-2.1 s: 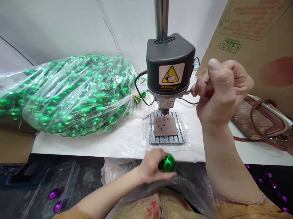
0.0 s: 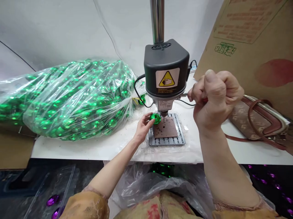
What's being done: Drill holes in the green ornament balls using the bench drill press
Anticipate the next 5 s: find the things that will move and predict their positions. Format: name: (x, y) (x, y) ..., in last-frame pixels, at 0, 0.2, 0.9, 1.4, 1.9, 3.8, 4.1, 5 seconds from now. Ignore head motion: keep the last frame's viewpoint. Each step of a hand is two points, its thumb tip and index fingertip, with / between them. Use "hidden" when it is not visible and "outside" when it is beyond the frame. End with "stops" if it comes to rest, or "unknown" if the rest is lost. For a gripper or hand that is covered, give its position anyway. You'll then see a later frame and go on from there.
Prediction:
green ornament ball: (156, 119) (160, 121) (164, 125) (165, 124) (165, 125) hidden hidden hidden
drill press feed lever: (192, 95) (193, 95) (192, 95) (191, 98) (190, 101) (189, 90) (190, 91) (193, 93)
left hand: (155, 119)/(152, 114) (159, 121)/(156, 116) (167, 129)/(162, 120) stops
right hand: (208, 72)/(206, 98) (210, 73)/(206, 97) (208, 74)/(207, 99) (205, 91)/(208, 110) (200, 102)/(205, 119) (203, 63)/(208, 88) (204, 65)/(205, 90) (206, 66)/(208, 91)

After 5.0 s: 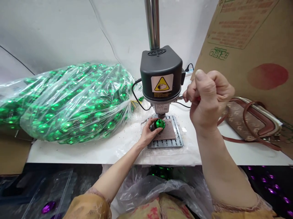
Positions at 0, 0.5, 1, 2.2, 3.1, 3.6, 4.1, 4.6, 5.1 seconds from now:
green ornament ball: (160, 125) (162, 127) (162, 127) (162, 126) (157, 171) hidden hidden hidden hidden
green ornament ball: hidden hidden hidden hidden hidden hidden (141, 110) (150, 126) (158, 124)
drill press feed lever: (187, 97) (187, 97) (187, 100) (185, 97) (184, 92) (182, 90) (182, 90) (184, 92) (186, 92)
left hand: (162, 127)/(158, 119) (168, 132)/(161, 122) (168, 131)/(160, 122) (167, 131)/(160, 122) (153, 154)/(158, 151) unknown
right hand: (198, 72)/(202, 95) (198, 74)/(199, 97) (196, 95)/(202, 114) (194, 79)/(201, 101) (193, 65)/(199, 87) (192, 65)/(199, 88) (192, 66)/(199, 89) (194, 63)/(201, 85) (196, 58)/(202, 87)

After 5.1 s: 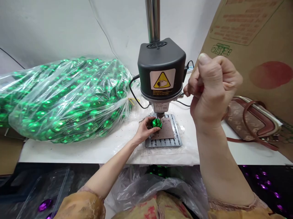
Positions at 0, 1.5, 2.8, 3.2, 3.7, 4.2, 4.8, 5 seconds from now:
green ornament ball: (157, 123) (161, 126) (157, 132) (156, 178) hidden hidden hidden hidden
clear plastic bag of green balls: (69, 100) (69, 100) (69, 100) (69, 100) (66, 102) (65, 100) (60, 105) (58, 108)
drill press feed lever: (188, 91) (187, 102) (186, 93) (187, 94) (187, 95) (186, 95) (186, 96) (186, 97)
left hand: (160, 127)/(156, 118) (165, 130)/(159, 120) (164, 137)/(156, 128) (162, 191)/(159, 171) (115, 124)/(105, 113) (98, 104)/(100, 107) (81, 123)/(83, 126) (76, 127)/(78, 129)
right hand: (202, 51)/(207, 85) (197, 99)/(204, 118) (198, 62)/(206, 90) (201, 66)/(206, 92) (205, 68)/(207, 95) (202, 67)/(205, 95) (203, 70)/(206, 97) (203, 71)/(206, 96)

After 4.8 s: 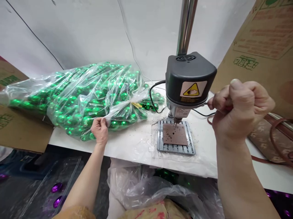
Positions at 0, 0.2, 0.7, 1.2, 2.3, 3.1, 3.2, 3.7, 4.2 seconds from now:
green ornament ball: hidden hidden hidden hidden (167, 126) (174, 130) stops
drill press feed lever: (212, 103) (212, 104) (211, 104) (211, 104) (215, 105) (215, 105) (214, 105) (212, 109) (210, 111)
left hand: (103, 117)/(104, 120) (100, 120)/(100, 122) (148, 124)/(153, 123) unknown
right hand: (234, 82)/(233, 106) (234, 83)/(234, 106) (234, 83)/(235, 105) (234, 83)/(236, 106) (234, 86)/(231, 108) (236, 86)/(231, 108) (235, 87)/(230, 109) (227, 104)/(230, 125) (218, 115)/(228, 132)

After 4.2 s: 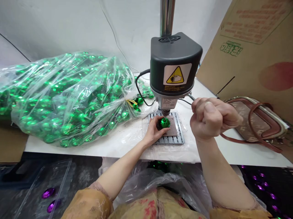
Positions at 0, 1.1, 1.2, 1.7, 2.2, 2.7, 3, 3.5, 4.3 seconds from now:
green ornament ball: (164, 123) (164, 150) (162, 170) hidden hidden hidden hidden hidden hidden
green ornament ball: hidden (135, 114) (135, 114) (135, 114) (137, 110) (148, 118) (159, 123) (165, 124) (165, 125)
drill press feed lever: (196, 101) (199, 91) (198, 92) (198, 92) (199, 93) (199, 94) (200, 94) (201, 94) (199, 100)
left hand: (170, 128)/(164, 119) (171, 155)/(166, 143) (169, 176)/(167, 163) (149, 134)/(155, 129) (141, 114)/(141, 113) (147, 113)/(147, 109) (160, 121)/(156, 115) (167, 125)/(162, 117) (168, 126)/(163, 118)
right hand: (204, 105)/(213, 121) (217, 58)/(221, 88) (216, 60)/(220, 89) (220, 59)/(221, 90) (222, 64)/(221, 91) (223, 65)/(218, 93) (224, 65)/(218, 93) (224, 67)/(218, 94) (214, 97)/(213, 116)

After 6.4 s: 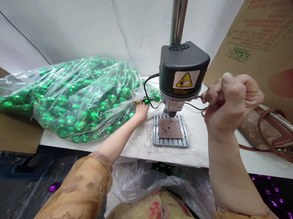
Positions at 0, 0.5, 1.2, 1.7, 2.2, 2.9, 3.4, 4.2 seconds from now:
green ornament ball: (141, 107) (161, 121) (171, 123) (173, 124) (172, 124) (172, 124) (168, 127) hidden
drill press feed lever: (206, 97) (206, 96) (206, 96) (207, 97) (204, 101) (202, 105) (207, 93) (205, 93)
left hand: (147, 110)/(149, 108) (160, 121)/(157, 115) (172, 128)/(167, 118) (175, 128)/(169, 120) (174, 129)/(168, 120) (174, 129)/(168, 120) (172, 132)/(166, 123) (149, 112)/(150, 110)
right hand: (226, 75)/(225, 99) (228, 75)/(223, 99) (226, 77)/(223, 100) (228, 77)/(221, 100) (218, 97)/(220, 116) (207, 115)/(214, 126) (219, 62)/(227, 89) (224, 66)/(227, 91)

